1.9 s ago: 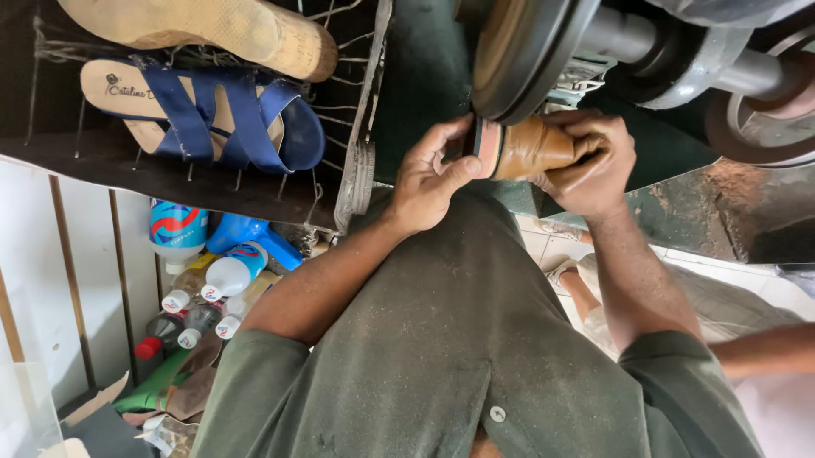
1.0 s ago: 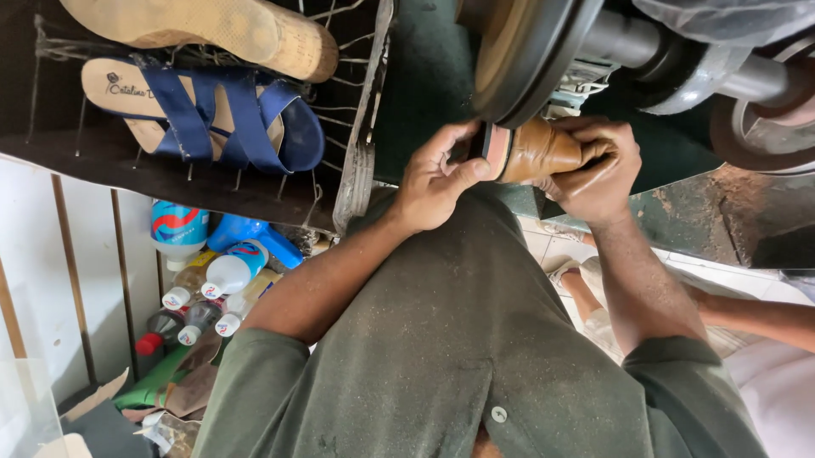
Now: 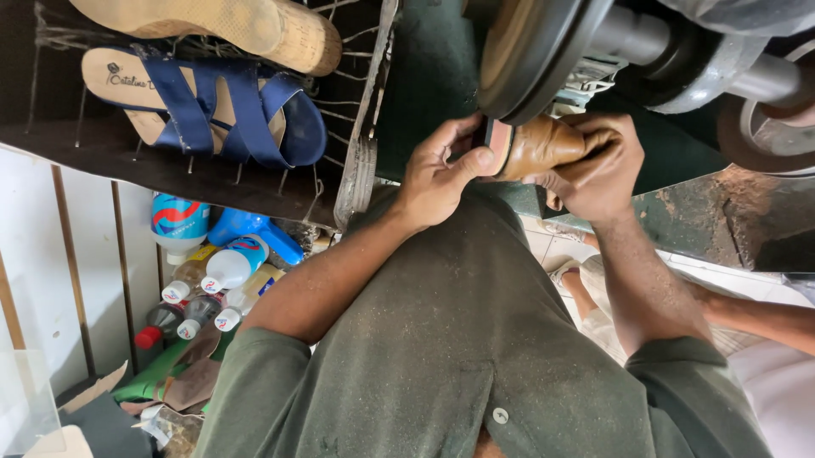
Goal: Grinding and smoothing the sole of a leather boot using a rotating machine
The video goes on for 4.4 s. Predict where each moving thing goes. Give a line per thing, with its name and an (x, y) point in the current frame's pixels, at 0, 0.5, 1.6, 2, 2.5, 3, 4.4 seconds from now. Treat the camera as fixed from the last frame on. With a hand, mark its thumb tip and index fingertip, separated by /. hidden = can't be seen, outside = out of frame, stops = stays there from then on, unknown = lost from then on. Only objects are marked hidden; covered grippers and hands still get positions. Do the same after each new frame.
tan leather boot: (540, 146) (543, 153) (544, 174) (541, 158) (550, 179) (549, 171) (536, 179)
left hand: (489, 153)/(484, 119) (492, 161)/(486, 124) (488, 210)/(484, 146) (486, 186)/(480, 128) (485, 221)/(483, 157) (493, 203)/(488, 141) (480, 216)/(479, 155)
right hand: (535, 175)/(585, 132) (530, 181)/(586, 139) (543, 202)/(592, 173) (541, 163)/(588, 147) (608, 193)/(608, 180) (547, 189)/(599, 168) (541, 226)/(584, 188)

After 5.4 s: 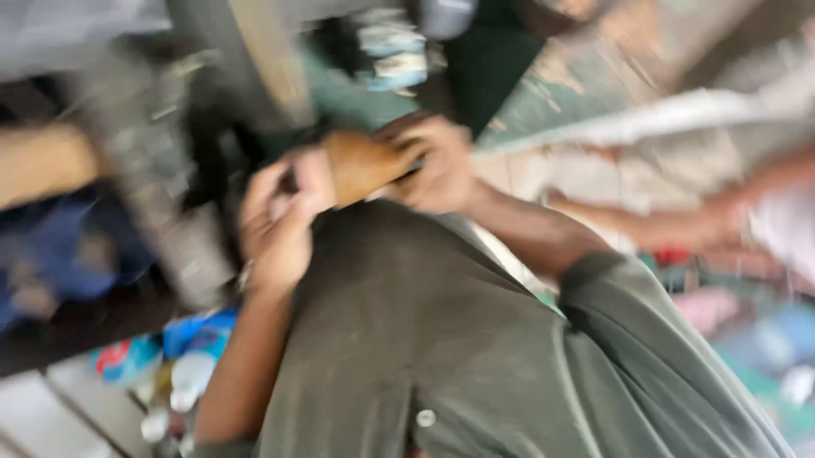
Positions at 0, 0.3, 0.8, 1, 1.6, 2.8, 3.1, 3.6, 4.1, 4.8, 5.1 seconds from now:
tan leather boot: (360, 167) (410, 225) (522, 255) (560, 262) (587, 272) (641, 262) (554, 266) (458, 234) (397, 188) (384, 133) (383, 122)
left hand: (316, 195)/(296, 161) (383, 250)/(351, 194) (488, 273)/(480, 217) (517, 276)/(514, 226) (703, 344)/(728, 304) outside/(753, 382) (516, 304)/(502, 231) (449, 259)/(406, 197) (390, 223)/(334, 166) (343, 176)/(320, 126) (340, 162)/(318, 122)
right hand: (384, 180)/(405, 148) (426, 257)/(450, 234) (543, 294)/(552, 284) (586, 304)/(592, 297) (570, 311)/(571, 306) (633, 334)/(596, 317) (565, 296)/(581, 289) (483, 255)/(505, 233) (409, 216)/(436, 166) (389, 170)/(418, 123) (394, 132)/(422, 97)

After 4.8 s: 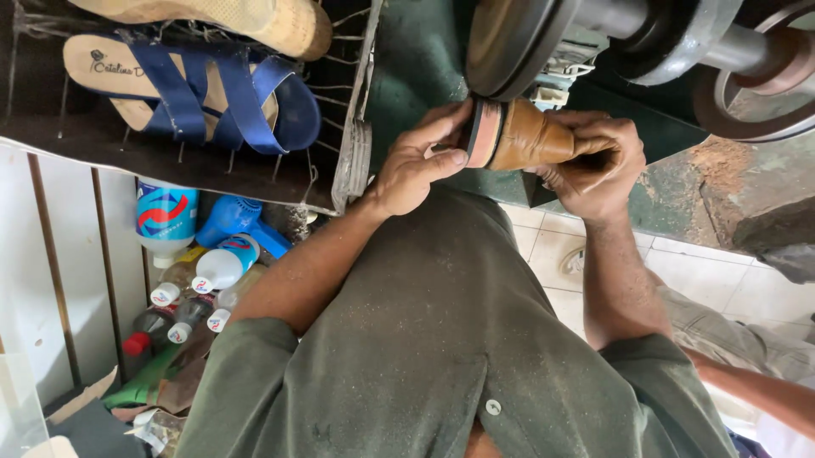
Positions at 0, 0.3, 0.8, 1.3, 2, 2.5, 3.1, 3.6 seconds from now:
left hand: (468, 156)/(471, 107) (464, 146)/(461, 105) (473, 145)/(466, 107) (479, 124)/(477, 101) (479, 131)/(476, 99) (469, 121)/(466, 93) (469, 125)/(464, 97) (476, 151)/(471, 111)
right hand: (521, 168)/(567, 143) (539, 141)/(577, 125) (535, 141)/(578, 107) (544, 136)/(586, 116) (542, 148)/(587, 107) (532, 136)/(575, 97) (535, 141)/(576, 99) (544, 164)/(586, 117)

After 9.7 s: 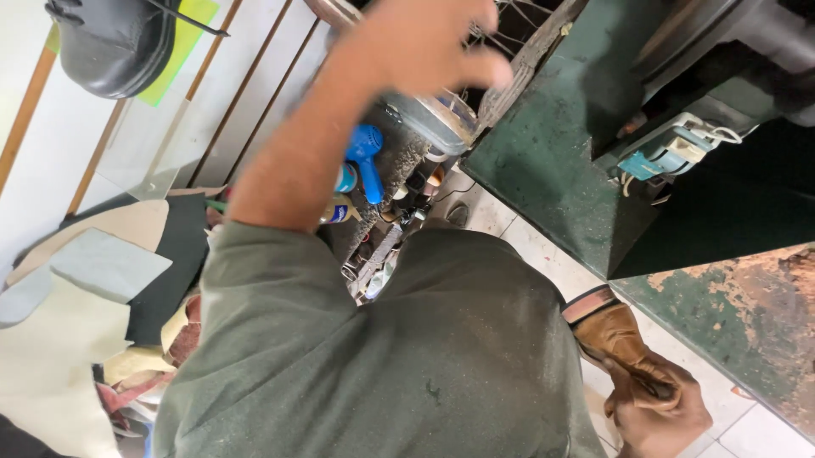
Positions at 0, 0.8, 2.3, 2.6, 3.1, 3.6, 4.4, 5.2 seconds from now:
tan leather boot: (616, 341) (614, 322) (641, 159) (630, 157) stops
right hand: (616, 366)/(646, 356) (617, 342)/(650, 338) (666, 166)/(709, 158) (655, 151)/(701, 145) (656, 164)/(711, 154) (667, 156)/(716, 150) stops

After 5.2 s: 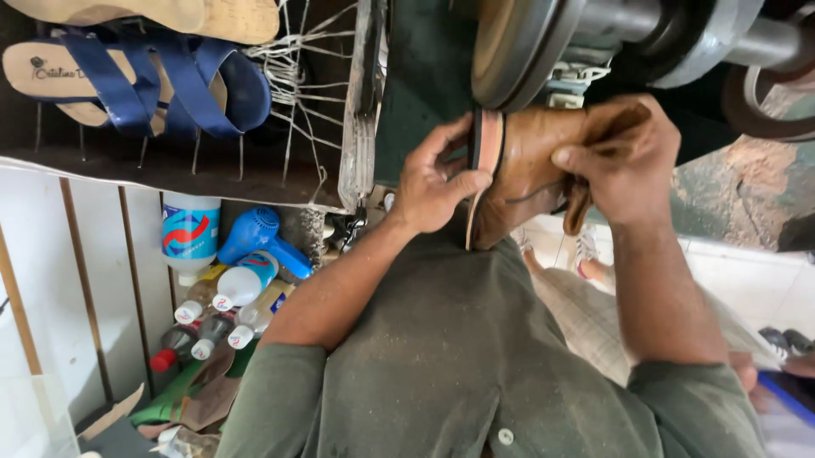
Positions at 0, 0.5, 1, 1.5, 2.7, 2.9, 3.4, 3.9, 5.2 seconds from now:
tan leather boot: (531, 158) (532, 158) (538, 149) (545, 160) (528, 150) (547, 166) (532, 191) (535, 190) (519, 222)
left hand: (487, 175)/(472, 121) (487, 175)/(473, 120) (495, 157)/(482, 111) (499, 178)/(483, 123) (490, 154)/(477, 108) (490, 197)/(480, 133) (489, 218)/(483, 159) (494, 199)/(472, 125) (480, 252)/(467, 173)
right hand: (555, 151)/(603, 121) (560, 151)/(600, 123) (559, 139)/(593, 115) (567, 153)/(613, 126) (551, 132)/(585, 109) (566, 174)/(606, 145) (550, 226)/(597, 209) (603, 287)/(619, 183) (542, 261)/(572, 218)

